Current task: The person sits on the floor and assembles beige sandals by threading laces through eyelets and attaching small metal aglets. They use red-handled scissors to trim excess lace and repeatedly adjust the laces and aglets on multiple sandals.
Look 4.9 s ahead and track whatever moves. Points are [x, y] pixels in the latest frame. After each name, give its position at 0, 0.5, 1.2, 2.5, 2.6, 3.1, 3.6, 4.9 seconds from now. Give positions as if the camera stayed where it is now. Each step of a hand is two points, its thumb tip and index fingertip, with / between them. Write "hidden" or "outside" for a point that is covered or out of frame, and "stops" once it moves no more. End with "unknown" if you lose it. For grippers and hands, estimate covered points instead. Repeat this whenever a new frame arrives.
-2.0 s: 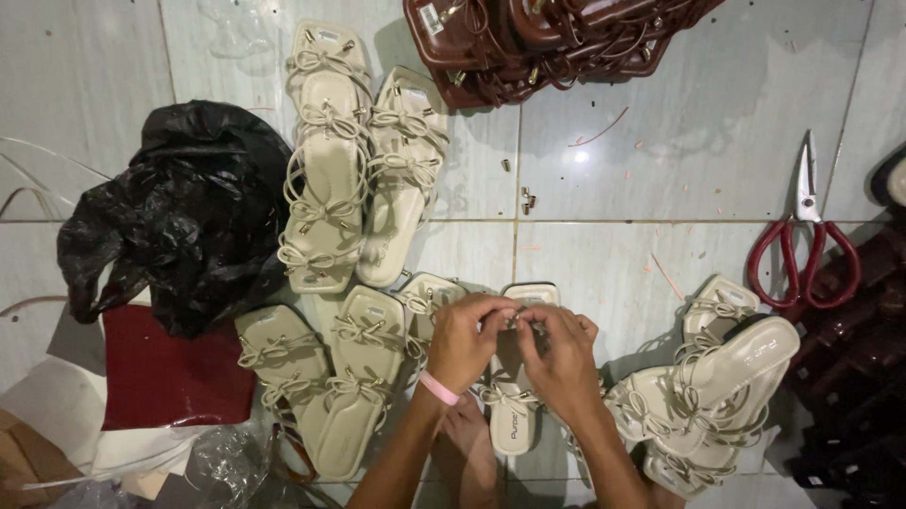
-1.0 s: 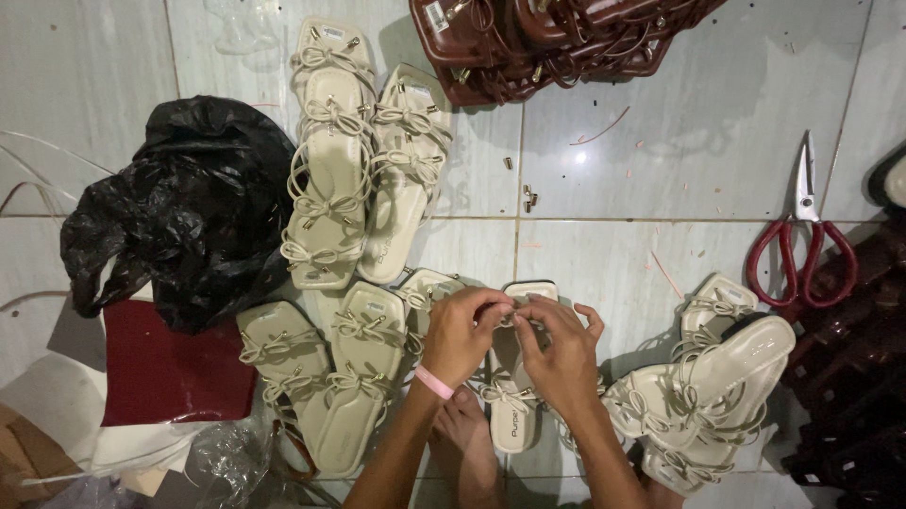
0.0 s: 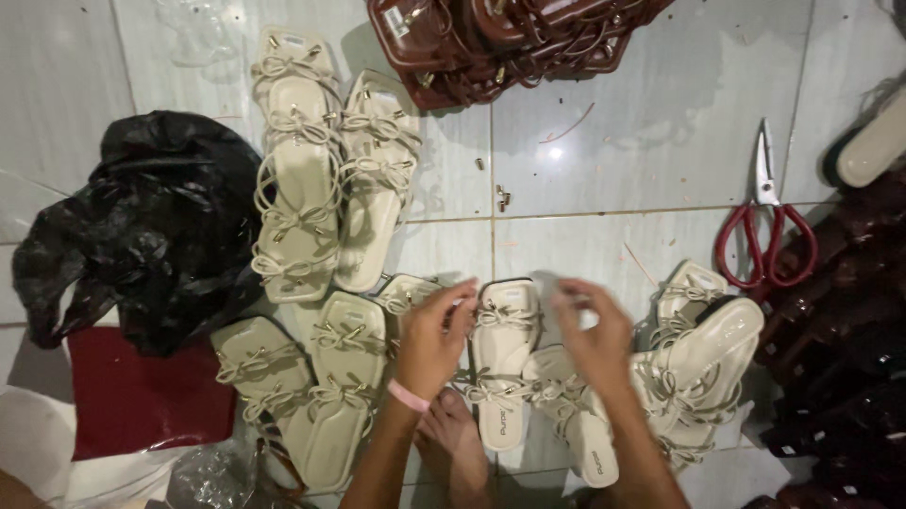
left hand: [472, 304]/[475, 284] [480, 294]/[475, 274] [513, 325]/[509, 317] [510, 324]/[512, 318] [510, 323]/[509, 317] [510, 323]/[510, 316] [510, 320]/[510, 312] [506, 331]/[506, 318]
right hand: [557, 300]/[566, 280] [619, 266]/[627, 261] [620, 266]/[627, 263] [532, 312]/[529, 310] [532, 313]/[529, 309] [531, 306]/[531, 302] [526, 313]/[517, 309] [522, 324]/[523, 313]

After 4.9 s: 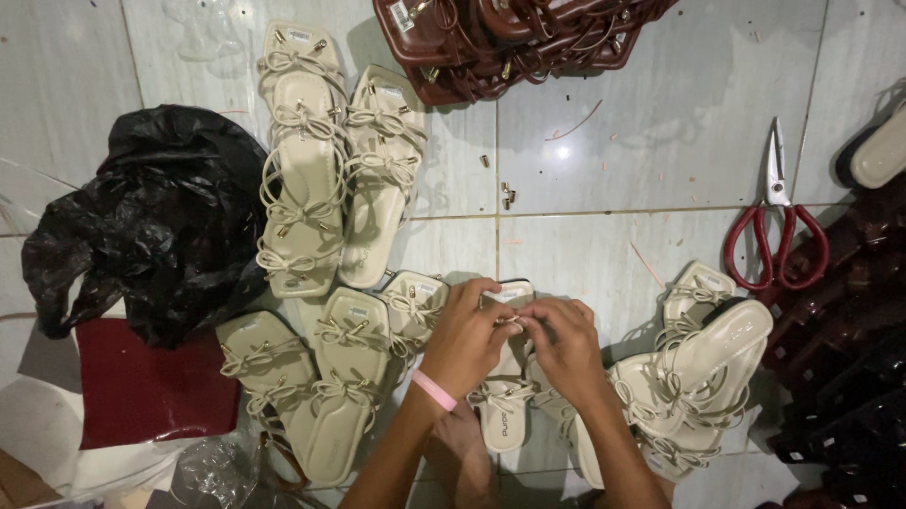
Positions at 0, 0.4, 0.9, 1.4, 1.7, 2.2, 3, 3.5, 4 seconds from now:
small metal aglet: [507, 204] [507, 204] [507, 204] [507, 204] [497, 208] [483, 211] [542, 311] [526, 312] [519, 317]
right hand: [526, 322]/[527, 311] [526, 320]/[526, 314] [548, 291]/[543, 278] [499, 218]/[518, 203] [500, 216]/[507, 207] [478, 223]/[490, 201] [552, 316]/[546, 307] [535, 312]/[527, 309] [529, 313]/[523, 313]

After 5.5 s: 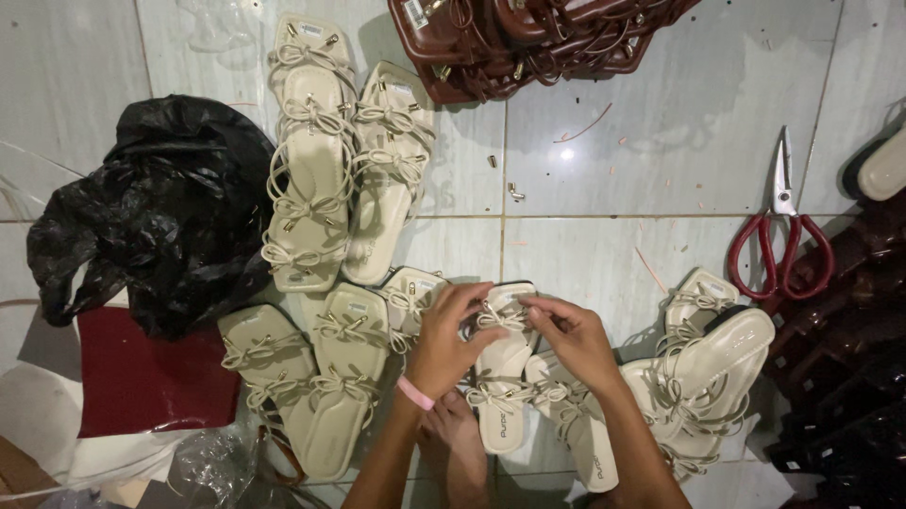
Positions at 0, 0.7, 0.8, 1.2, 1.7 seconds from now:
left hand: [503, 327]/[491, 286] [492, 309]/[492, 299] stops

